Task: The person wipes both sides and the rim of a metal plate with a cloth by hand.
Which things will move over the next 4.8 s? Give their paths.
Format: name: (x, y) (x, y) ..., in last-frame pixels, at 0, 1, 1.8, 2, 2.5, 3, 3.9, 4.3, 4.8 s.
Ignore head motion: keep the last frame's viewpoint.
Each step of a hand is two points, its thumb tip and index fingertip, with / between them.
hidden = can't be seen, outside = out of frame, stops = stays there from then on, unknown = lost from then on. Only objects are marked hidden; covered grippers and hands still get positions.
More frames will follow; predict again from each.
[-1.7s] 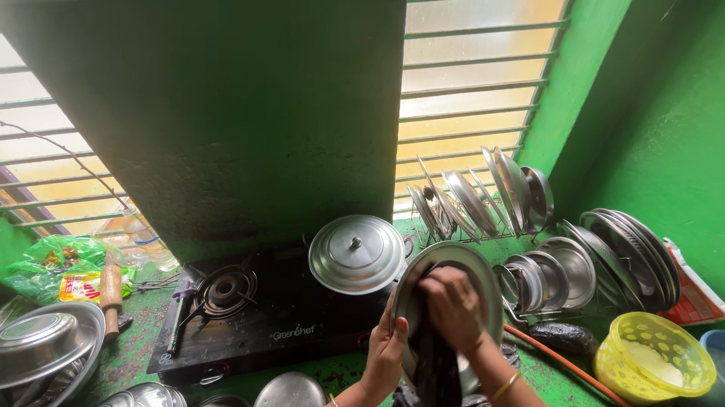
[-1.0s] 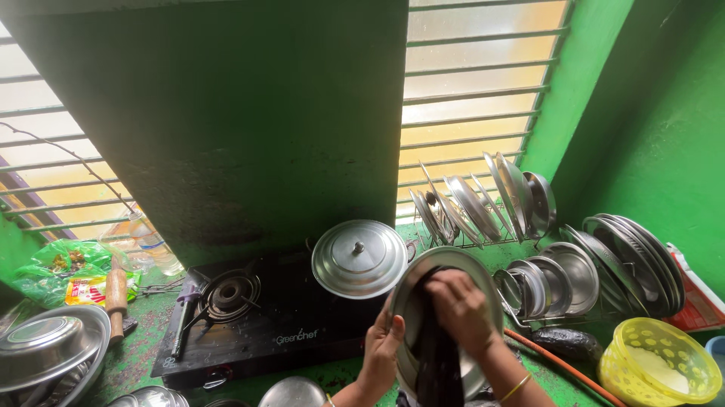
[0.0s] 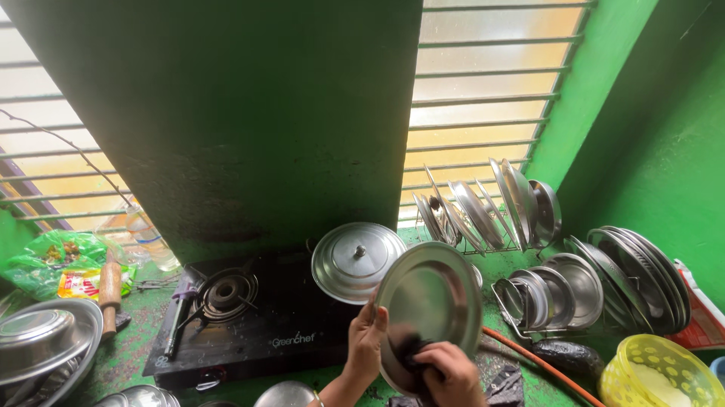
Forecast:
round steel plate: (429, 319) (450, 325) (445, 325) (431, 317) (427, 307) (464, 310) (494, 326) (450, 344) (445, 372)
dark wiping cloth: (417, 360) (434, 353) (449, 349) (434, 367) (504, 392) (499, 363) (564, 371) (531, 367) (504, 343)
left hand: (383, 308)/(389, 284) (404, 316)/(402, 294) (403, 320)/(401, 294) (391, 312)/(386, 285) (387, 297)/(372, 268) (437, 331)/(412, 286) (413, 373)/(413, 375) (385, 316)/(407, 324) (434, 339)/(440, 339)
right hand: (430, 361)/(423, 353) (435, 298)/(431, 290) (460, 292)/(454, 286) (446, 354)/(440, 347) (554, 405)/(548, 403) (510, 346)/(529, 340) (575, 356)/(576, 342) (560, 343)/(553, 342) (431, 319)/(433, 287)

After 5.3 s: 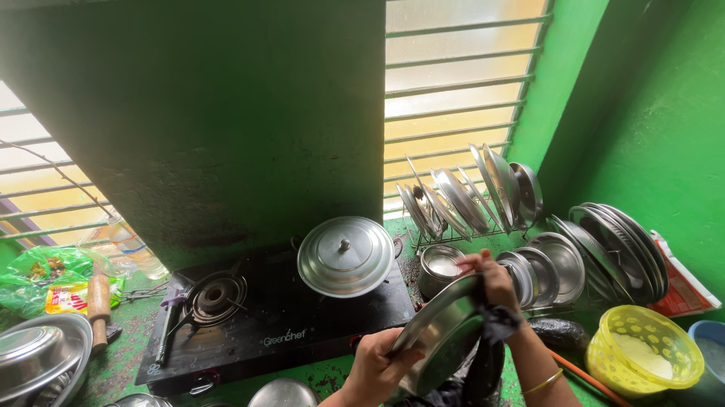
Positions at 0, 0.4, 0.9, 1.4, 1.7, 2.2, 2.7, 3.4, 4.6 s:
round steel plate: (442, 333) (445, 336) (449, 328) (440, 337) (436, 347) (432, 343) (434, 342) (434, 352) (440, 346)
dark wiping cloth: (494, 333) (485, 315) (506, 330) (451, 359) (480, 336) (479, 328) (483, 322) (434, 346) (462, 340)
left hand: (423, 359)/(421, 349) (438, 369)/(435, 353) (432, 374)/(433, 348) (429, 377)/(423, 362) (424, 368)/(423, 352) (417, 358)/(411, 354) (429, 366)/(423, 355) (419, 368)/(409, 356) (428, 375)/(419, 367)
right hand: (486, 255)/(460, 266) (399, 317)/(411, 319) (489, 258)/(482, 272) (429, 291)/(435, 299) (412, 308)/(424, 314) (397, 315)/(415, 322) (412, 301)/(423, 307) (420, 289)/(429, 301) (469, 267)/(463, 287)

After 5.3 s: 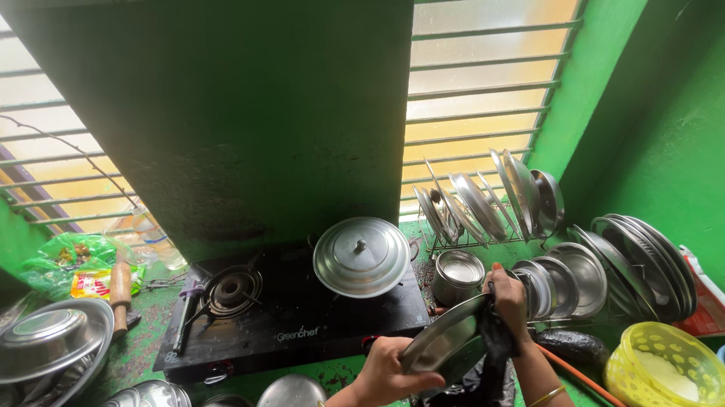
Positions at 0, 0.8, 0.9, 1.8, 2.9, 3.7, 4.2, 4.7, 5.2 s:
round steel plate: (450, 341) (438, 329) (441, 341) (437, 327) (441, 361) (444, 337) (446, 349) (450, 337) (443, 335)
dark wiping cloth: (495, 343) (469, 349) (496, 323) (487, 331) (453, 353) (495, 343) (476, 343) (503, 323) (501, 333)
left hand: (441, 383)/(422, 368) (435, 361)/(429, 348) (439, 364)/(432, 348) (424, 363)/(413, 348) (435, 369)/(423, 356) (413, 355)/(394, 356) (434, 362)/(421, 358) (436, 367)/(428, 350) (431, 361)/(411, 355)
right hand: (498, 264)/(486, 289) (444, 280)/(452, 294) (417, 291)/(429, 301) (486, 250)/(479, 269) (451, 282)/(454, 294) (504, 265)/(491, 287) (487, 269)/(483, 286) (407, 300)/(426, 311) (429, 289)/(443, 300)

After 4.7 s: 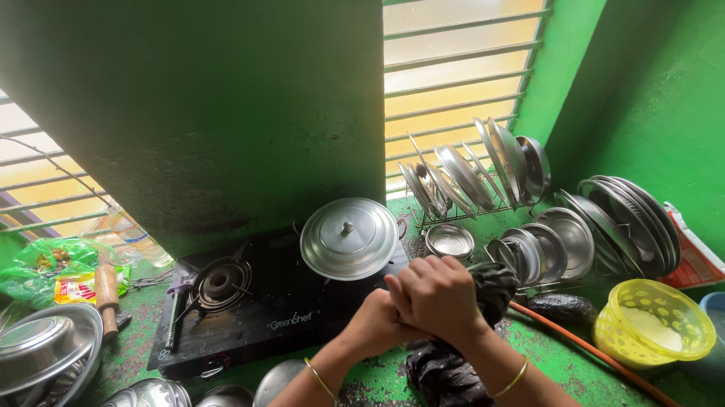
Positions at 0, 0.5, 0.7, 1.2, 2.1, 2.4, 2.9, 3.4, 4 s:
round steel plate: (439, 311) (433, 310) (426, 323) (432, 311) (432, 307) (428, 301) (433, 315) stops
dark wiping cloth: (491, 294) (490, 303) (437, 328) (483, 298) (482, 310) (484, 302) (466, 311) (481, 312) (489, 314)
left hand: (428, 341)/(419, 325) (423, 335)/(403, 332) (426, 348)/(406, 333) (425, 326)/(411, 320) (400, 334)/(401, 328) (415, 313)/(408, 321) (404, 320)/(407, 326) (407, 338)/(394, 333) (405, 332)/(400, 329)
right hand: (394, 278)/(414, 288) (416, 265)/(432, 275) (423, 257)/(425, 261) (396, 270)/(417, 284) (479, 233)/(475, 249) (413, 261)/(431, 270) (467, 244)/(467, 257) (490, 239)/(477, 259) (484, 242)/(477, 258)

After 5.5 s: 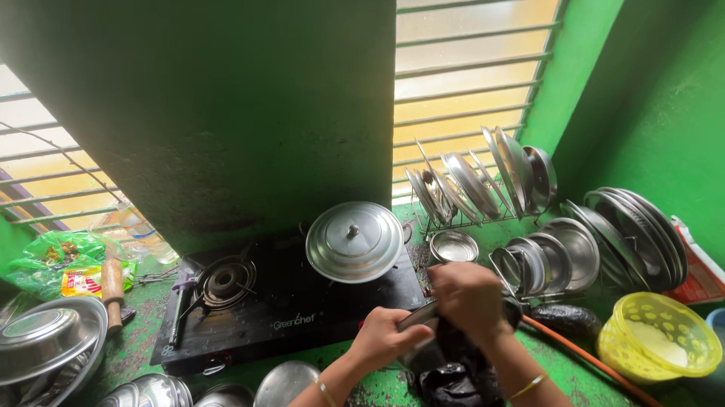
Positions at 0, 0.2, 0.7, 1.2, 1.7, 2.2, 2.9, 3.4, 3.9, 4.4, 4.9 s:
round steel plate: (442, 326) (438, 340) (435, 316) (441, 330) (441, 328) (442, 330) (438, 332) (432, 313) (423, 306) (448, 322) (446, 315)
dark wiping cloth: (459, 341) (443, 335) (458, 336) (468, 330) (489, 325) (479, 316) (473, 299) (441, 350) (447, 298) (415, 312) (430, 352)
left hand: (424, 329)/(411, 339) (432, 336)/(408, 335) (432, 329)/(420, 331) (426, 330)/(411, 345) (425, 346)/(414, 340) (434, 340)/(415, 338) (407, 301)/(415, 322) (372, 279)/(401, 293) (363, 278)/(393, 292) (382, 288)/(412, 297) (371, 288)/(405, 293)
right hand: (438, 274)/(444, 277) (432, 270)/(441, 280) (432, 267)/(446, 281) (467, 258)/(468, 272) (495, 250)/(490, 272) (487, 247)/(484, 269) (494, 254)/(477, 268) (472, 323)/(466, 293) (463, 279)/(462, 245) (417, 294)/(410, 271) (408, 344)/(390, 303)

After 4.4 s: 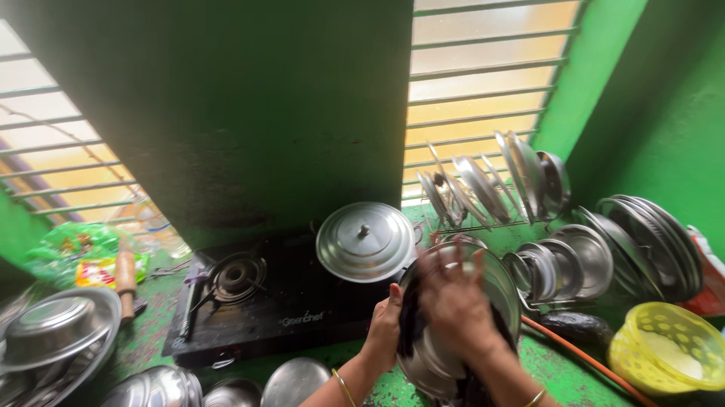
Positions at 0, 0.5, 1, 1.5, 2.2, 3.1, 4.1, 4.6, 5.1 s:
round steel plate: (458, 322) (456, 315) (436, 307) (448, 320) (453, 324) (443, 311) stops
dark wiping cloth: (425, 311) (439, 351) (451, 317) (455, 286) (445, 297) (452, 291) (449, 268) (480, 281) (471, 292)
left hand: (392, 285)/(422, 296) (382, 284)/(416, 291) (371, 279)/(407, 289) (397, 289)/(427, 300) (398, 293)/(427, 307) (381, 281)/(399, 308) (375, 273)/(407, 284) (377, 270)/(410, 278) (381, 275)/(410, 291)
right hand: (428, 292)/(422, 270) (417, 342)/(401, 301) (487, 313)/(483, 275) (472, 260)/(462, 225) (462, 267)/(453, 233) (485, 272)/(479, 236) (490, 295)/(480, 270) (529, 303)/(529, 294) (468, 302)/(471, 276)

